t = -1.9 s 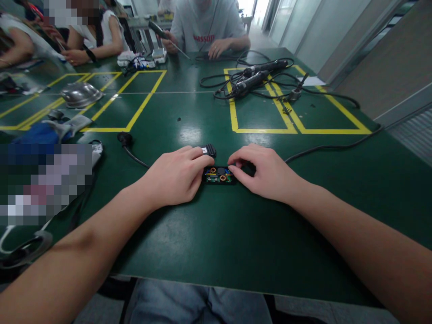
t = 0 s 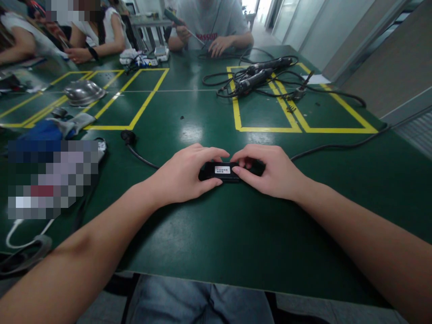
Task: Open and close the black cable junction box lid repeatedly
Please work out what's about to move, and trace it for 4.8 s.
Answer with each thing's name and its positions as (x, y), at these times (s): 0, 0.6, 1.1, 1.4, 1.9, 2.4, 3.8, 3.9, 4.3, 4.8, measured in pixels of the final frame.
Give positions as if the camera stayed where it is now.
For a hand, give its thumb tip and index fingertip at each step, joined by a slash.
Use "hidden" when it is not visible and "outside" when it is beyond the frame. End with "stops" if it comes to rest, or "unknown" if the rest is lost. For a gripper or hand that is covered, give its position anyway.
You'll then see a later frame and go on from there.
black junction box lid with white label: (221, 170) (222, 170) (221, 170) (221, 162) (205, 151) (212, 149) stops
left hand: (218, 180)/(228, 161) (219, 181)/(225, 163) (220, 181)/(225, 165) (221, 168)/(220, 155) (203, 158)/(199, 155) (210, 175)/(204, 176) (205, 164)/(207, 169) (204, 163)/(208, 165) (204, 163)/(209, 164) (203, 166)/(206, 169)
right hand: (234, 169)/(229, 167) (235, 170)/(230, 169) (234, 171)/(231, 169) (236, 160)/(229, 148) (231, 174)/(236, 169) (234, 174)/(237, 174) (238, 164)/(233, 169) (238, 164)/(234, 169) (238, 164)/(234, 168) (235, 167)/(232, 170)

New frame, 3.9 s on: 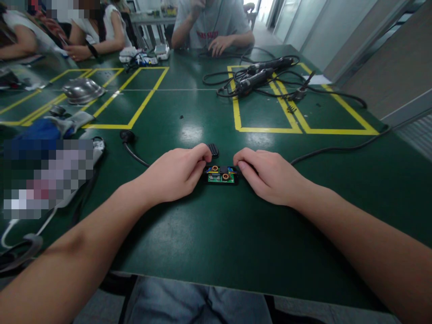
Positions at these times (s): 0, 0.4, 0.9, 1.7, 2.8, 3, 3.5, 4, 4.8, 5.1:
black junction box lid with white label: (212, 149) (212, 149) (212, 149) (212, 149) (204, 152) (202, 152) (219, 171) stops
left hand: (203, 164)/(207, 165) (202, 164)/(207, 164) (202, 166)/(204, 169) (204, 166)/(203, 167) (201, 157)/(205, 152) (201, 157)/(202, 145) (217, 180)/(224, 165) stops
right hand: (237, 165)/(233, 169) (237, 164)/(233, 168) (234, 167)/(231, 171) (229, 169)/(225, 169) (233, 167)/(223, 164) (236, 162)/(224, 158) (236, 159)/(225, 160) (230, 166)/(226, 169) (231, 166)/(230, 170) (230, 167)/(230, 170)

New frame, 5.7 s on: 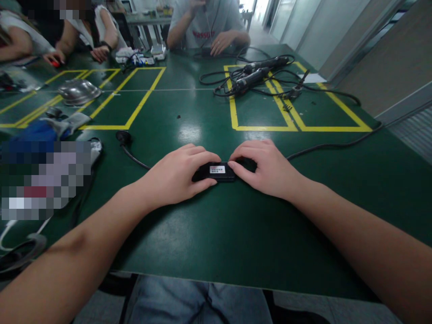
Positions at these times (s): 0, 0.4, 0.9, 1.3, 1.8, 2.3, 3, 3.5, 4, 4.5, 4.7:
black junction box lid with white label: (216, 170) (216, 170) (216, 170) (216, 170) (216, 170) (217, 169) (216, 169) (217, 169) (217, 169) (196, 148) (198, 150)
left hand: (213, 181)/(220, 165) (214, 180)/(220, 165) (214, 180)/(220, 166) (214, 180)/(220, 166) (214, 181)/(221, 166) (214, 180)/(221, 166) (214, 180)/(221, 166) (214, 180)/(221, 166) (215, 177)/(221, 166) (194, 155)/(198, 146) (200, 156)/(201, 151)

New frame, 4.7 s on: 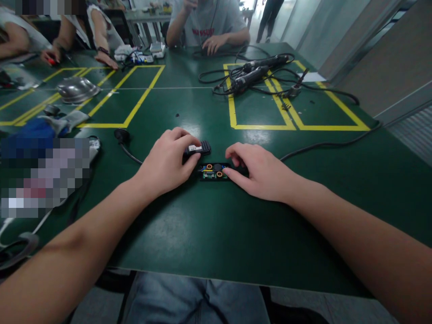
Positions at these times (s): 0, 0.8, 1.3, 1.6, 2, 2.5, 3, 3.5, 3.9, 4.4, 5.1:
black junction box lid with white label: (196, 148) (198, 147) (198, 147) (198, 147) (198, 147) (197, 149) (199, 146) (215, 168) (215, 166) (211, 148) (214, 168)
left hand: (198, 155)/(200, 150) (211, 172)/(202, 166) (203, 165)/(201, 165) (204, 164)/(204, 166) (196, 153)/(196, 142) (196, 156)/(195, 146) (195, 153)/(196, 145) (215, 178)/(217, 163) (214, 176)/(217, 165) (205, 156)/(207, 150) (210, 178)/(215, 169)
right hand: (223, 171)/(226, 165) (225, 166)/(225, 162) (225, 166)/(222, 164) (226, 166)/(223, 164) (227, 167)/(222, 165) (226, 168)/(223, 166) (227, 166)/(228, 167) (231, 158)/(235, 166) (226, 166)/(227, 166) (234, 154)/(221, 149) (225, 165)/(221, 169)

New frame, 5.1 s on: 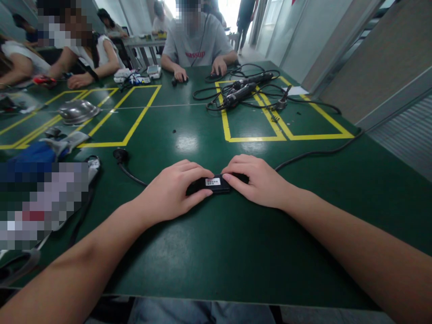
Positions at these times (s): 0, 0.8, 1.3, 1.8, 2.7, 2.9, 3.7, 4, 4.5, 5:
black junction box lid with white label: (212, 183) (212, 183) (210, 181) (208, 181) (197, 160) stops
left hand: (209, 191)/(213, 182) (211, 192)/(213, 182) (208, 192)/(211, 181) (209, 191)/(211, 179) (196, 168)/(198, 155) (193, 168)/(192, 160) (198, 179)/(191, 184) (188, 174)/(191, 176) (191, 175)/(192, 179) (196, 176)/(193, 183)
right hand: (222, 177)/(219, 182) (222, 179)/(220, 182) (221, 177)/(216, 179) (221, 176)/(216, 179) (222, 180)/(218, 168) (224, 176)/(227, 178) (221, 183)/(219, 183) (230, 171)/(226, 179) (227, 177)/(237, 189) (228, 179)/(229, 191)

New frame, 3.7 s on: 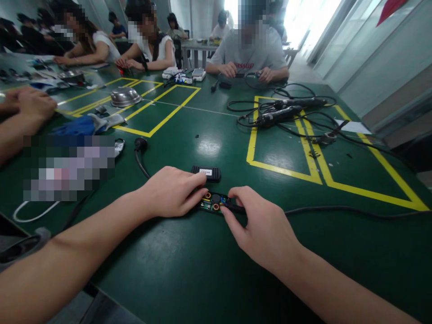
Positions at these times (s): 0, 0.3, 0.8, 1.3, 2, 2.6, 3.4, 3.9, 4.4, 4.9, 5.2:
black junction box lid with white label: (206, 173) (206, 173) (206, 173) (206, 173) (206, 173) (208, 174) (213, 198) (214, 203) (215, 203) (215, 202) (208, 175)
cabled junction box base with circuit board: (213, 202) (213, 201) (213, 205) (216, 204) (215, 205) (214, 205) (216, 210) (215, 211) (216, 212) (216, 211) (214, 205)
left hand: (205, 191)/(196, 193) (196, 183)/(199, 185) (199, 184)/(199, 188) (204, 187)/(198, 192) (205, 181)/(212, 168) (203, 180)/(214, 170) (205, 206)/(215, 195) (207, 211)/(218, 199) (210, 212)/(222, 199) (211, 214)/(221, 199) (206, 185)/(207, 167)
right hand: (226, 205)/(224, 204) (240, 196)/(233, 202) (234, 201)/(242, 218) (235, 204)/(232, 216) (236, 208)/(230, 212) (233, 212)/(228, 211) (230, 216)/(223, 201) (230, 215)/(224, 202) (229, 213)/(224, 202) (230, 213)/(225, 202) (232, 211)/(234, 190)

